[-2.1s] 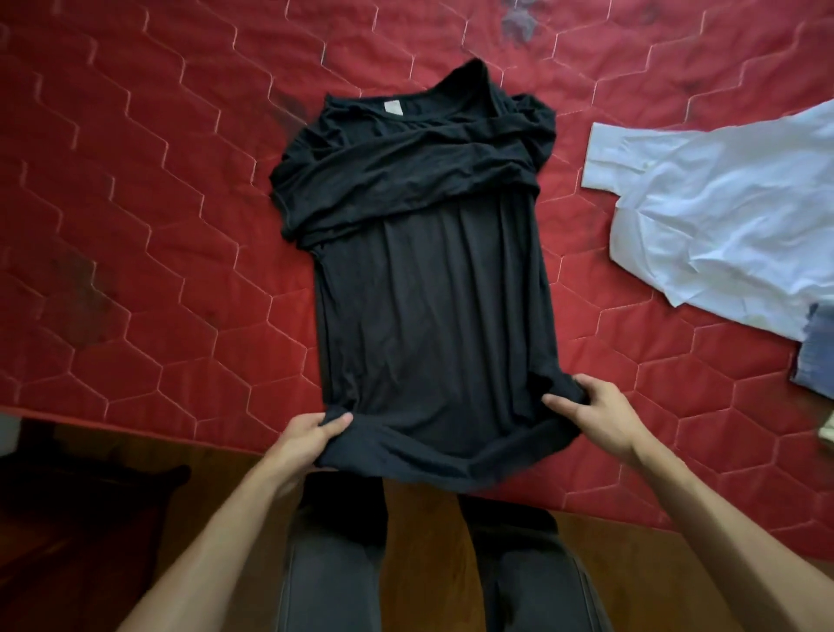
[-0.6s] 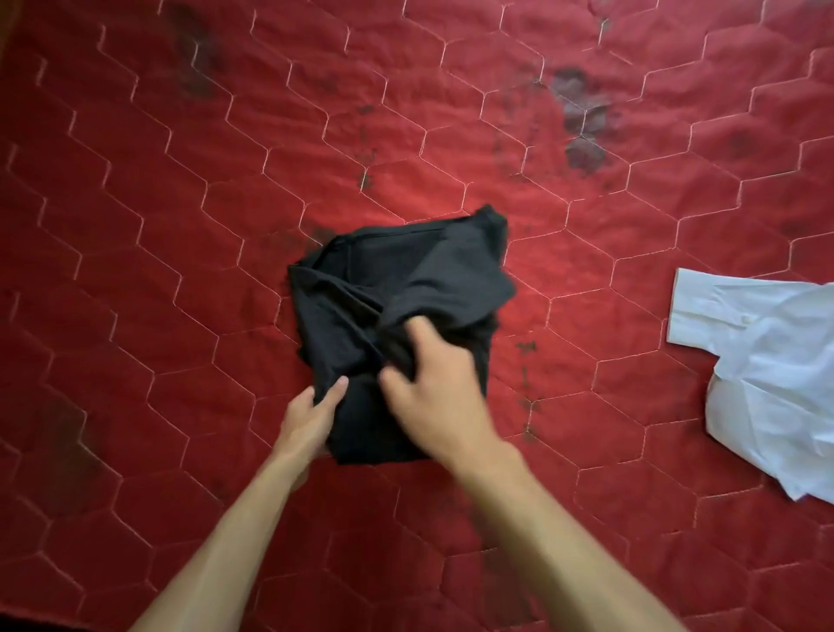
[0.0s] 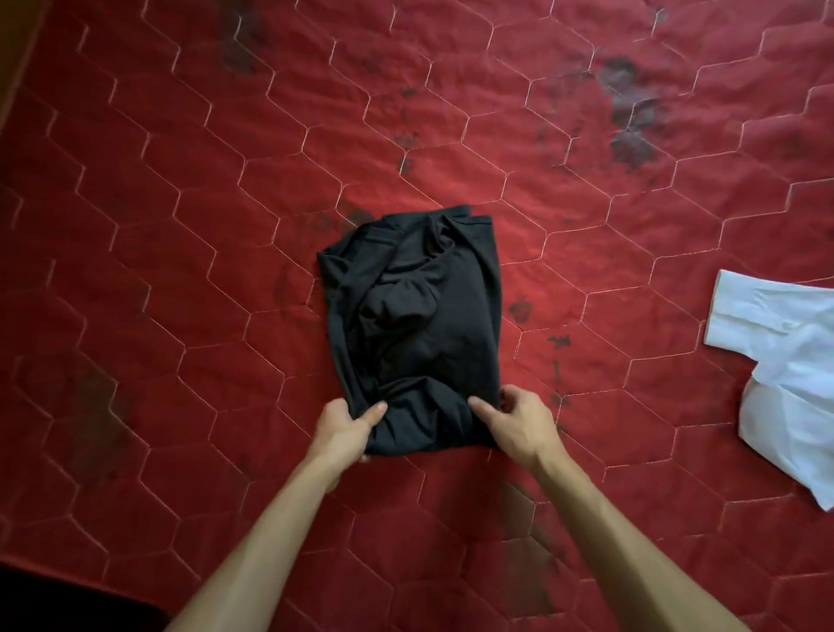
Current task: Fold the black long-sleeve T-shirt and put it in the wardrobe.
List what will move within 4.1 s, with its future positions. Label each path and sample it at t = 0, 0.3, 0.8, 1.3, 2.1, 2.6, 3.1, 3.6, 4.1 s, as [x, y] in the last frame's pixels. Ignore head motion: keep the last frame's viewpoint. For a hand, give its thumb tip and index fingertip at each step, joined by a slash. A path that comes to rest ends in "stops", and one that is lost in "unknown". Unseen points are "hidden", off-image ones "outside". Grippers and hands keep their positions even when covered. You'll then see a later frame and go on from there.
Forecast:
black long-sleeve T-shirt: [417, 332] [425, 374] [420, 372] [438, 408] [418, 510] hidden hidden hidden hidden
left hand: [383, 403]/[366, 416] [388, 386]/[341, 348] [324, 271]/[310, 272] [398, 425]/[374, 429] [319, 470]/[373, 462] unknown
right hand: [474, 398]/[486, 397] [479, 464]/[482, 460] [478, 448]/[490, 438] [473, 498]/[473, 486] [512, 519]/[480, 493] unknown

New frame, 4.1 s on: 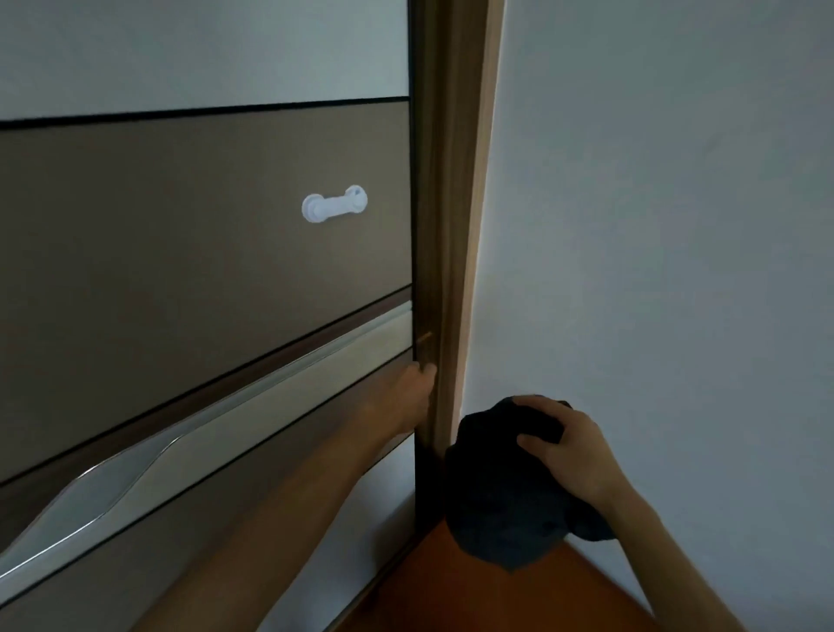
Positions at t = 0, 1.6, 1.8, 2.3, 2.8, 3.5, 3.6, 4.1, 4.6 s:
black long-sleeve T-shirt: [511, 485] [446, 403] [409, 406] [335, 432] [264, 472] [163, 476] [150, 463] [59, 427] [110, 492]
sliding wardrobe door with white latch: [215, 339] [152, 307] [41, 346] outside outside stops
striped sliding wardrobe door: hidden hidden [239, 244] [54, 331] outside outside outside outside outside
left hand: [423, 392]/[427, 374] [338, 364]/[346, 332] [297, 378]/[310, 344] [184, 437]/[205, 397] [28, 509]/[49, 455] outside unknown
right hand: [520, 442]/[509, 403] [444, 347]/[446, 324] [407, 354]/[407, 331] [310, 382]/[312, 356] [208, 426]/[210, 398] [93, 427]/[82, 392] [81, 418]/[70, 378] [60, 366]/[58, 338] [124, 441]/[110, 430]

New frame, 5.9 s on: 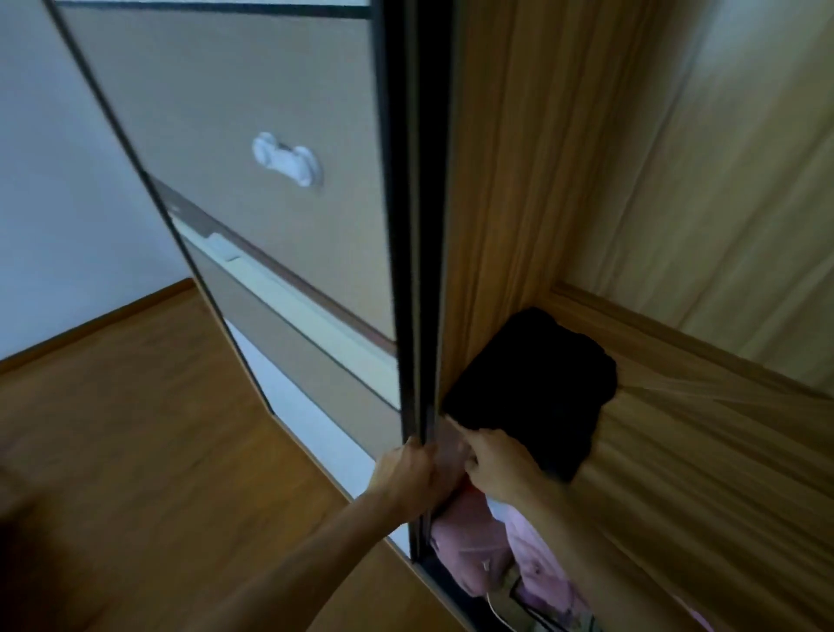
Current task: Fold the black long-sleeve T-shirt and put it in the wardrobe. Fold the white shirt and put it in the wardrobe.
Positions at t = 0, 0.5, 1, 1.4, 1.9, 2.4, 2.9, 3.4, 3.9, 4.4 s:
left hand: [443, 459]/[431, 451] outside outside outside outside outside outside outside outside outside
right hand: [469, 453]/[461, 444] [208, 587]/[210, 585] outside outside outside outside outside outside outside outside

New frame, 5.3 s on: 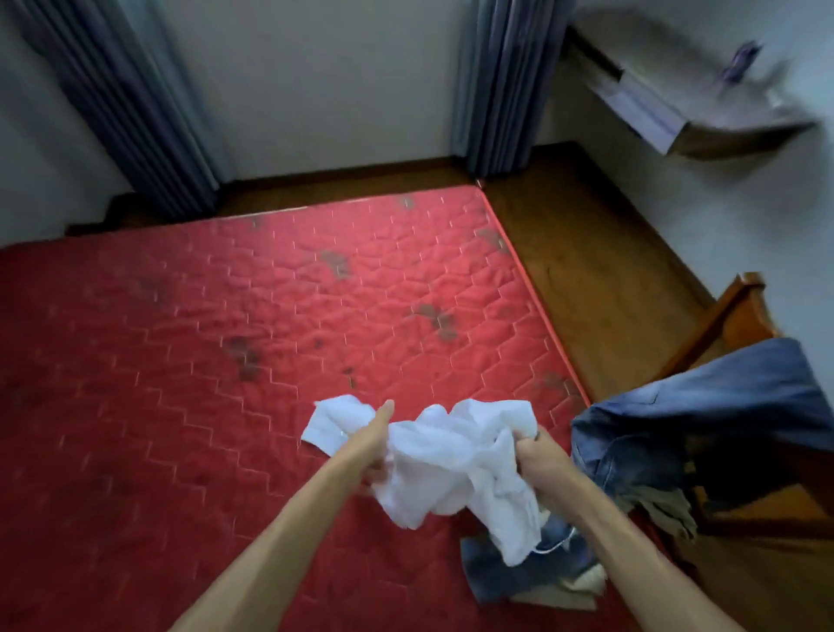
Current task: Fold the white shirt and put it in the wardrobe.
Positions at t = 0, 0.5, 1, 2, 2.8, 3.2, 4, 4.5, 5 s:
white button-up shirt: [450, 463] [420, 416] [343, 403] [372, 465] outside outside outside outside outside
left hand: [398, 395]/[405, 449] [414, 344]/[397, 316] [222, 458]/[242, 503] [143, 575]/[77, 586] outside outside unknown
right hand: [492, 462]/[476, 448] [480, 360]/[504, 362] [335, 342]/[327, 322] [500, 379]/[435, 344] outside outside outside outside [103, 543]/[112, 579]

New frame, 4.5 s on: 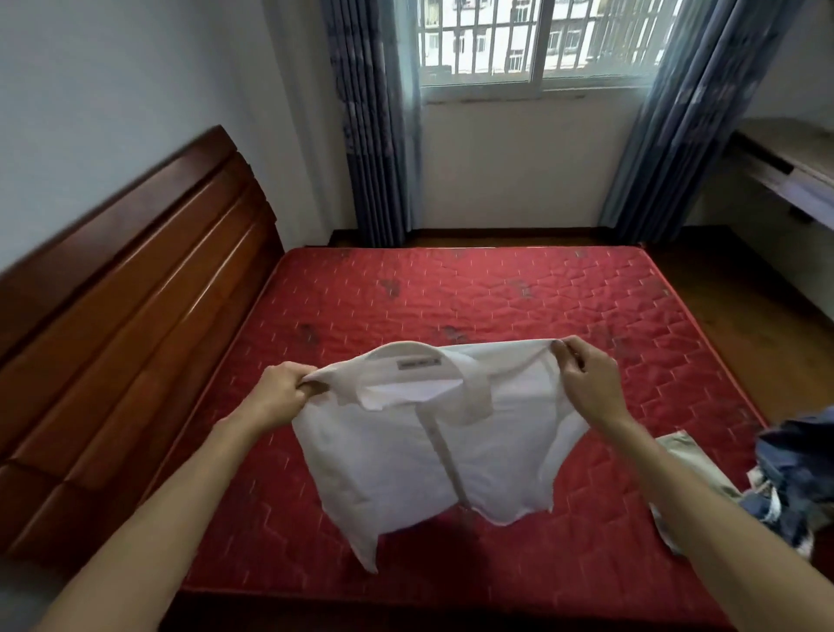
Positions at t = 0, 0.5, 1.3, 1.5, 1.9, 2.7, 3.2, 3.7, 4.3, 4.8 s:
white button-up shirt: [437, 437] [455, 438] [438, 428] [440, 451] [440, 451] [440, 446] [433, 463] [432, 449] [352, 387] [348, 400]
left hand: [319, 391]/[322, 403] [370, 369]/[354, 378] [402, 351]/[399, 343] [420, 400]/[416, 388] [414, 475]/[410, 456] [358, 528]/[362, 517] [327, 507]/[318, 510] [324, 458]/[317, 471] [210, 417]/[213, 406] [223, 399]/[220, 393]
right hand: [557, 346]/[553, 364] [558, 341]/[562, 358] [487, 358]/[486, 346] [466, 394]/[467, 386] [459, 470]/[467, 452] [512, 530]/[514, 554] [482, 536]/[498, 526] [351, 453]/[354, 449] [281, 418]/[288, 414] [251, 425]/[262, 402]

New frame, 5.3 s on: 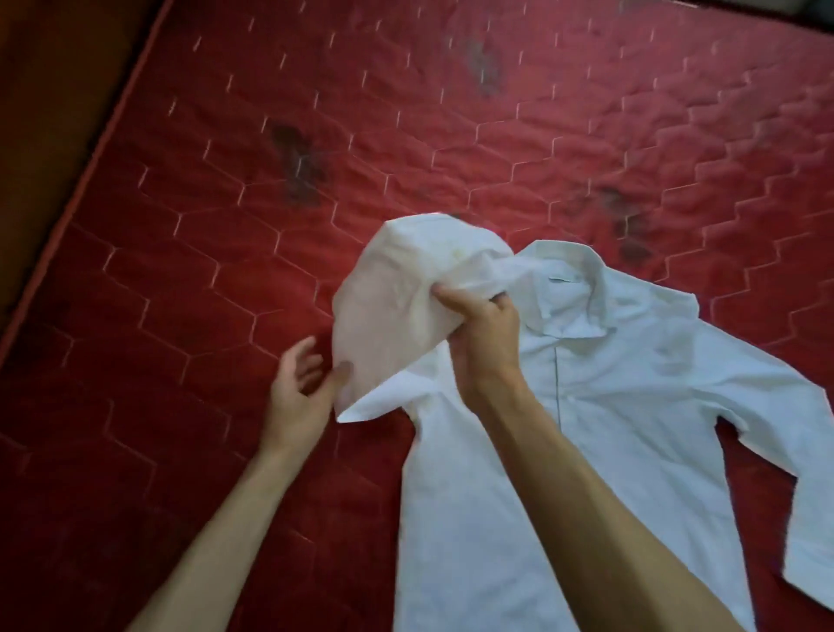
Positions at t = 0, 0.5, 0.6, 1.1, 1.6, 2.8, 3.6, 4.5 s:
white button-up shirt: [560, 469] [571, 464] [570, 462] [573, 451] [575, 475] [574, 517] [770, 464] [503, 478]
left hand: [347, 362]/[318, 338] [451, 392]/[441, 341] [433, 392]/[419, 342] [432, 361]/[394, 323] [475, 427]/[410, 400] [515, 568]/[494, 513] outside [405, 368]/[415, 372]
right hand: [433, 292]/[439, 274] [754, 359]/[748, 349] [745, 374]/[746, 360] [711, 383]/[711, 363] [702, 422]/[728, 427] [810, 621]/outside outside [649, 456]/[632, 418]

